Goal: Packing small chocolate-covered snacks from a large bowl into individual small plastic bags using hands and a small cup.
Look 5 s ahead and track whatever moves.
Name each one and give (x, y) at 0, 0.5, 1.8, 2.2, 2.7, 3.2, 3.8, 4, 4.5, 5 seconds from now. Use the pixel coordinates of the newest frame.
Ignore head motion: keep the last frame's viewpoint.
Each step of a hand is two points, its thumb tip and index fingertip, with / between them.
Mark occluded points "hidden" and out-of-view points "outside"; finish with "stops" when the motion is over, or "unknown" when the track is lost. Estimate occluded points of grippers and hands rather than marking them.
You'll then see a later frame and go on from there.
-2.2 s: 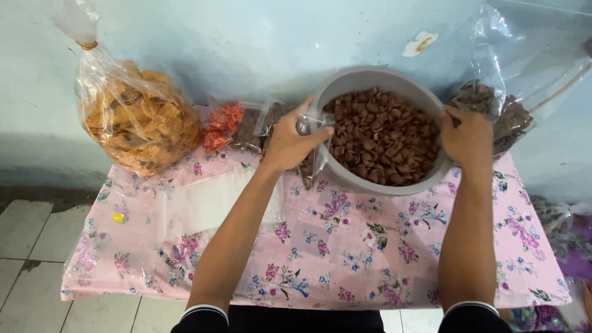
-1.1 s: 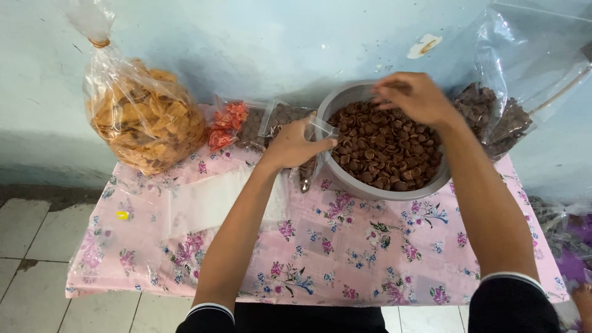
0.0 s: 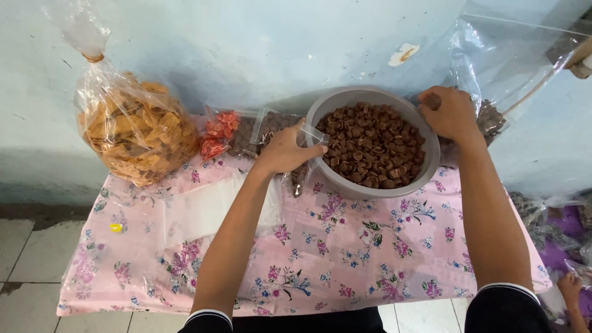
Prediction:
left hand: (336, 149)/(308, 120) (332, 150)/(306, 121) (327, 153)/(304, 115) (332, 157)/(308, 119) (334, 161)/(311, 123) (333, 160)/(310, 122) (334, 161)/(309, 122) (333, 161)/(309, 122) (336, 163)/(310, 122) (340, 159)/(316, 125)
right hand: (424, 106)/(421, 100) (405, 100)/(401, 97) (347, 149)/(343, 134) (340, 161)/(343, 152) (382, 106)/(384, 107) (384, 95)/(373, 97) (367, 95)/(356, 97) (384, 77)/(380, 77) (399, 88)/(386, 88) (415, 116)/(420, 112)

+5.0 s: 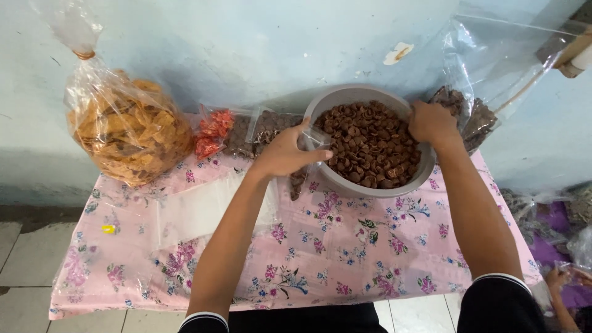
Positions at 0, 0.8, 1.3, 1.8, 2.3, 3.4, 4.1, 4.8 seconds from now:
gray plastic colander bowl of chocolate snacks: (368, 141) (446, 218) (425, 208) (423, 207) (423, 207) (426, 205) (417, 210) (417, 210)
small clear zip bag partly filled with chocolate snacks: (305, 163) (357, 240) (325, 215) (321, 216) (325, 215) (325, 210) (266, 152) (308, 168)
left hand: (337, 158)/(313, 123) (385, 250)/(388, 202) (354, 234)/(368, 190) (351, 246)/(363, 192) (354, 246)/(363, 191) (352, 224)/(364, 194) (286, 151)/(271, 82) (328, 191)/(335, 141)
right hand: (410, 114)/(414, 110) (488, 175)/(484, 166) (469, 174)/(472, 162) (427, 177)/(431, 166) (439, 188)/(436, 182) (509, 214)/(488, 221) (421, 244)/(425, 231) (430, 224)/(429, 215)

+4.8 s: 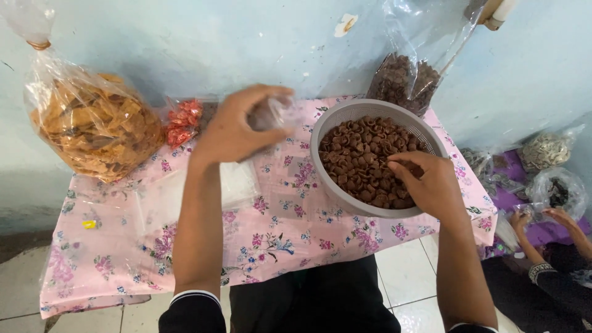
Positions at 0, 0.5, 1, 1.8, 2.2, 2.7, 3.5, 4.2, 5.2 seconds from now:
gray plastic colander bowl of chocolate snacks: (378, 158) (378, 158) (378, 158) (378, 158) (378, 158) (378, 158) (327, 142) stops
small clear zip bag partly filled with chocolate snacks: (271, 118) (297, 166) (296, 170) (302, 163) (312, 144) (297, 158) (259, 148) (270, 99) (288, 111)
left hand: (291, 136)/(292, 93) (321, 178)/(325, 148) (319, 185)/(325, 155) (321, 177)/(323, 151) (324, 156)/(334, 119) (329, 155)/(308, 123) (277, 138)/(269, 116) (311, 108)/(285, 66) (311, 112)/(310, 69)
right hand: (390, 164)/(389, 158) (383, 148)/(382, 140) (367, 89)/(394, 105) (362, 146)/(366, 141) (361, 169)/(363, 164) (410, 151)/(415, 146) (389, 130)/(389, 117) (314, 155)/(311, 150) (319, 104)/(310, 92)

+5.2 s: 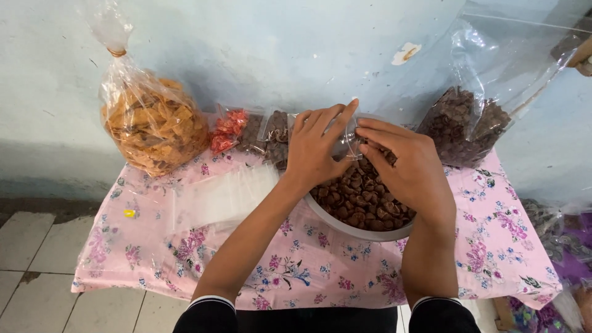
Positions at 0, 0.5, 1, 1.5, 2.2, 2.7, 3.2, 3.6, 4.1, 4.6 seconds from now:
gray plastic colander bowl of chocolate snacks: (364, 181) (364, 181) (364, 181) (370, 177) (369, 169) stops
small clear zip bag partly filled with chocolate snacks: (328, 141) (318, 134) (298, 128) (286, 159) (292, 139) (300, 140) (299, 150) stops
left hand: (353, 144)/(358, 103) (344, 138)/(350, 103) (324, 132)/(308, 104) (317, 146)/(307, 135) (322, 137)/(311, 114) (327, 150)/(313, 123) (323, 159)/(311, 131) stops
right hand: (362, 142)/(355, 128) (358, 186)/(356, 170) (375, 162)/(380, 148) (409, 143)/(415, 138) (397, 154)/(400, 135) (372, 155)/(372, 134) (345, 112)/(347, 108) (357, 103)/(359, 102) (365, 116)/(376, 114) (369, 170)/(368, 164)

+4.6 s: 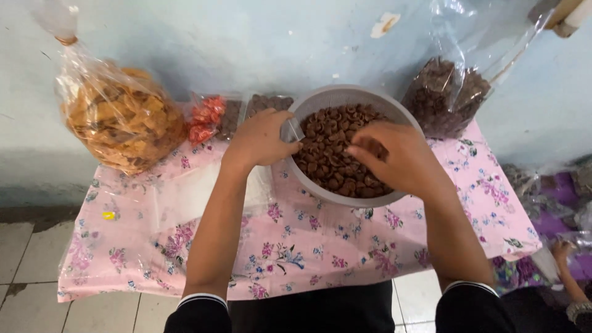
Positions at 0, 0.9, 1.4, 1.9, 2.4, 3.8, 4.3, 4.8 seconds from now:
small clear zip bag partly filled with chocolate snacks: (283, 136) (281, 135) (278, 135) (278, 135) (248, 115) (292, 128) (299, 126) (299, 125)
left hand: (307, 144)/(291, 117) (302, 144)/(290, 117) (303, 145)/(290, 118) (302, 146)/(292, 115) (274, 112)/(257, 84) (318, 128)/(312, 89) (325, 134)/(324, 89) (328, 127)/(326, 91)
right hand: (351, 149)/(351, 143) (317, 194)/(317, 184) (360, 148)/(352, 123) (338, 145)/(338, 145) (274, 159)/(278, 150) (380, 106)/(375, 101) (344, 114)/(345, 104) (343, 113)/(346, 108)

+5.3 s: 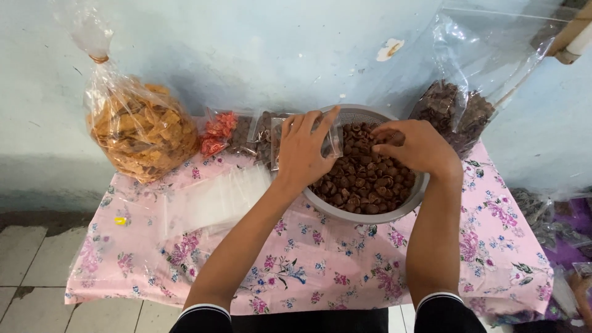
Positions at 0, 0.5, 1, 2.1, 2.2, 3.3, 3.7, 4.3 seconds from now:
right hand: (374, 147)/(374, 133) (363, 164)/(363, 150) (364, 164)/(366, 153) (365, 150)/(361, 144) (364, 142)/(364, 136) (354, 132)/(352, 127) (348, 135)/(344, 126) (354, 163)/(357, 147)

